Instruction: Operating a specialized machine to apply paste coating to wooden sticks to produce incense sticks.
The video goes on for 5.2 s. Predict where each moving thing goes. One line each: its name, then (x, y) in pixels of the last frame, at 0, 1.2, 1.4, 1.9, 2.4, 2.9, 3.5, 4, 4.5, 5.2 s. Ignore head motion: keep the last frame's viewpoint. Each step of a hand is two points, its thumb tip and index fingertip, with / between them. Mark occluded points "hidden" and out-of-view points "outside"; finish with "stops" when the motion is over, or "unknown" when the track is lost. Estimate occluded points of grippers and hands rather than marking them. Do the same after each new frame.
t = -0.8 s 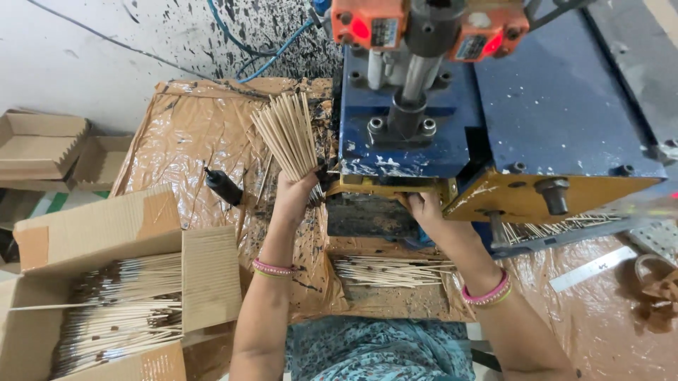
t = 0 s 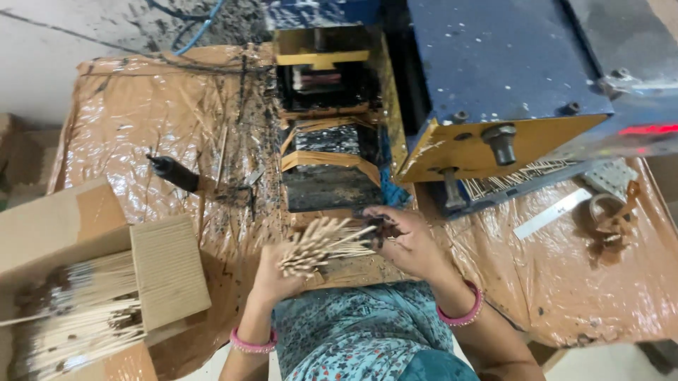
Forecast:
fanned bundle of wooden sticks: (309, 249) (202, 198) (229, 222) (193, 115) (226, 95) (206, 214) (218, 98) (228, 100) (228, 214) (223, 93)
single wooden stick: hidden hidden hidden (220, 86) (248, 71) (255, 190) (310, 132) (322, 135) hidden hidden
single wooden stick: hidden hidden hidden hidden hidden hidden (250, 71) (252, 76) (289, 184) (319, 127)
left hand: (310, 256)/(311, 239) (247, 217)/(245, 200) (269, 244)/(270, 232) (243, 162)/(237, 141) (269, 138)/(270, 129) (256, 230)/(255, 220) (260, 149)/(260, 132) (270, 145)/(270, 132) (267, 233)/(267, 220) (266, 140)/(264, 126)
right hand: (386, 235)/(378, 209) (461, 181)/(469, 173) (457, 202)/(467, 187) (359, 152)/(346, 143) (385, 148)/(383, 137) (482, 189)/(486, 172) (361, 143)/(351, 134) (378, 142)/(373, 129) (462, 189)/(466, 174) (378, 143)/(363, 127)

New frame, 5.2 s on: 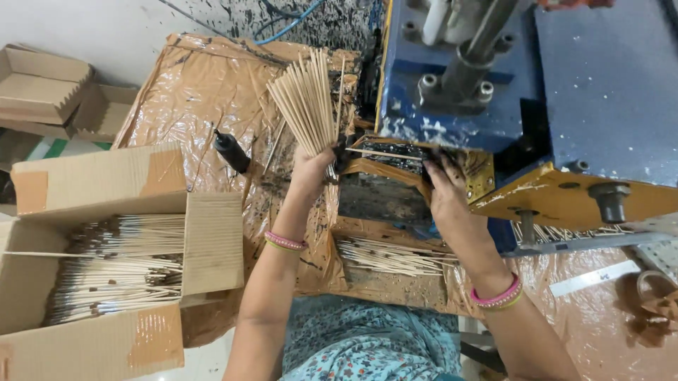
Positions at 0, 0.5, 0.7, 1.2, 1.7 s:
fanned bundle of wooden sticks: (305, 106) (307, 143) (271, 190) (313, 164) (320, 105)
single wooden stick: (383, 153) (395, 183) hidden hidden hidden
single wooden stick: (340, 97) (316, 156) (306, 178) (386, 207) (366, 154)
left hand: (331, 155)/(332, 141) (336, 180)/(339, 168) (306, 218)/(307, 208) (331, 204)/(338, 198) (340, 155)/(341, 151)
right hand: (437, 181)/(426, 163) (464, 205)/(462, 197) (546, 243)/(548, 233) (436, 216)/(430, 206) (442, 190)/(439, 175)

